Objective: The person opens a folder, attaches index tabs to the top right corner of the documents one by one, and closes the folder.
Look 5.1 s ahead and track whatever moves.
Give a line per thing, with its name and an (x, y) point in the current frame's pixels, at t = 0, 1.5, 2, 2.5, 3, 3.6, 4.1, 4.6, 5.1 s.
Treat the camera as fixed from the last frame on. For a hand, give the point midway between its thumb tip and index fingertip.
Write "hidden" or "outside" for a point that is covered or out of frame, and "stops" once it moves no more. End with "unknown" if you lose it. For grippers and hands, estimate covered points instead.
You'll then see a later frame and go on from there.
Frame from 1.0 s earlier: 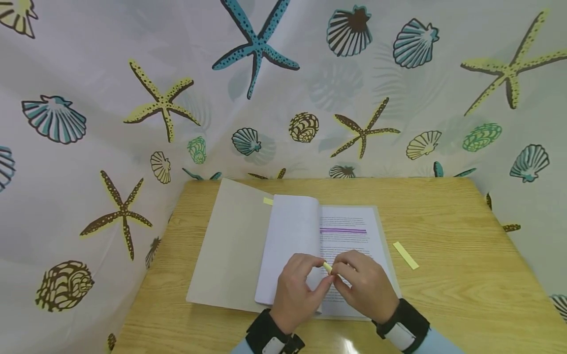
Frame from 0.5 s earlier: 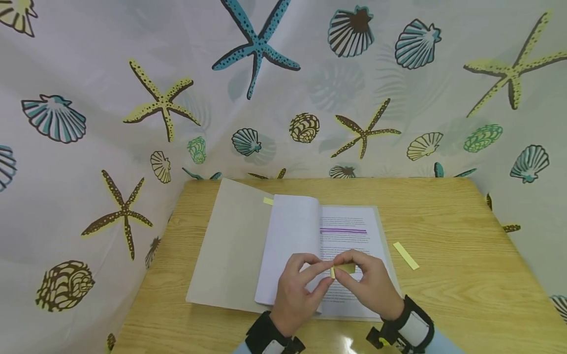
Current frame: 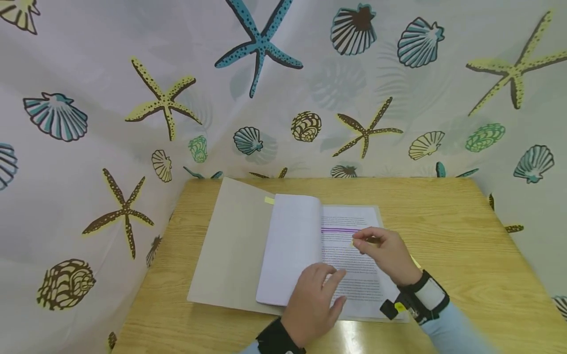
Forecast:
yellow index tab: (363, 240) hidden hidden (367, 210) (367, 211) (367, 212) (370, 210) stops
left hand: (342, 277) (348, 304) stops
right hand: (351, 237) (361, 211) stops

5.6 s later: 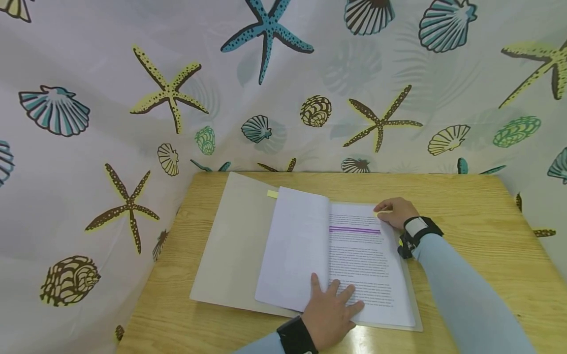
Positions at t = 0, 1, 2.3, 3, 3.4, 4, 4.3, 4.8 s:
left hand: (358, 309) (359, 308) (353, 306) (297, 295) (298, 289) (295, 294) (292, 295) (301, 302)
right hand: (374, 212) (373, 209) (387, 214) (388, 277) (386, 279) (385, 278) (392, 273) (394, 273)

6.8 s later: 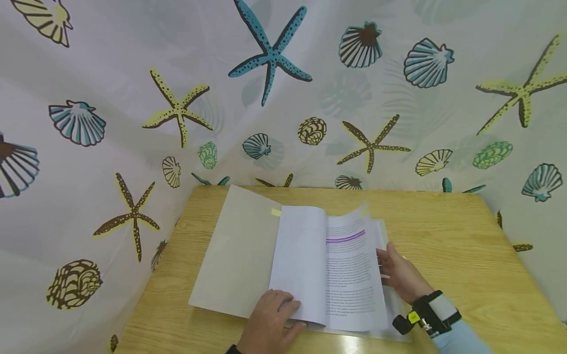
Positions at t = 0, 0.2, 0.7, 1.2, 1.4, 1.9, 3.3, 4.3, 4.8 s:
yellow index tab: (364, 209) (328, 208) (276, 212) stops
page with purple highlighting: (353, 268) (341, 270) (303, 261) stops
pad of yellow index tabs: (412, 271) (412, 271) (412, 271) (412, 271) (412, 271) (412, 271) (411, 269) (403, 263) (357, 279)
left hand: (303, 308) (302, 306) (279, 280) (291, 283) (298, 289) (296, 290) (306, 286) (303, 284) (325, 277)
right hand: (374, 243) (355, 243) (320, 255) (310, 262) (308, 263) (315, 267) (412, 266) (401, 264) (355, 274)

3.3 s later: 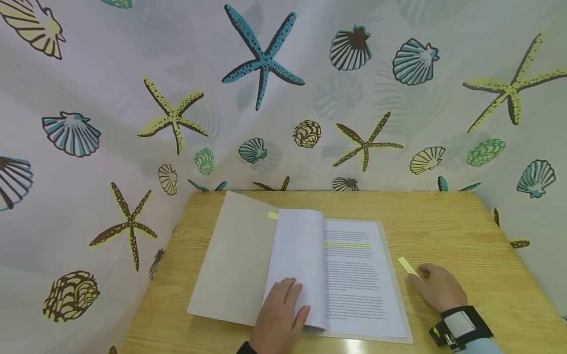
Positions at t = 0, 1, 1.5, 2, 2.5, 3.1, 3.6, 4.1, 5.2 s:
pad of yellow index tabs: (409, 268) (401, 263) (355, 281) (333, 277) (332, 269) (332, 265) (339, 264) (336, 258) (330, 262)
left hand: (305, 290) (302, 288) (323, 280) (331, 274) (329, 267) (329, 264) (331, 263) (334, 271) (330, 278)
right hand: (410, 266) (399, 264) (353, 276) (336, 272) (338, 263) (339, 259) (332, 262) stops

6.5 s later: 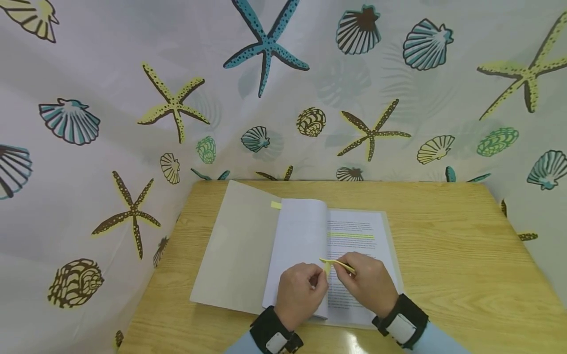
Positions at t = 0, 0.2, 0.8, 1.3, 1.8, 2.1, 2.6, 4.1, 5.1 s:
pad of yellow index tabs: (339, 264) (346, 261) (404, 251) (415, 267) (416, 270) (423, 271) (423, 271) hidden hidden
yellow index tab: (328, 267) (329, 266) (320, 270) (318, 270) (319, 270) (336, 274) (347, 277) (386, 221) (379, 215)
left hand: (323, 271) (322, 272) (317, 268) (314, 271) (317, 270) (333, 274) (344, 274) (352, 308) (351, 307)
right hand: (336, 261) (343, 258) (394, 245) (414, 262) (410, 257) (368, 261) (344, 273) (373, 221) (367, 216)

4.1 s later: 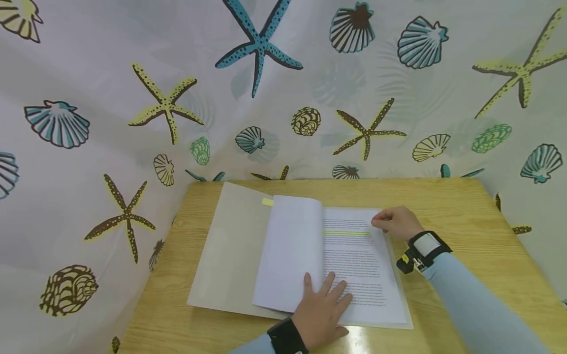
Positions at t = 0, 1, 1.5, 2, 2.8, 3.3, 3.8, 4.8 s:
yellow index tab: (382, 219) (375, 213) (372, 210) (373, 214) stops

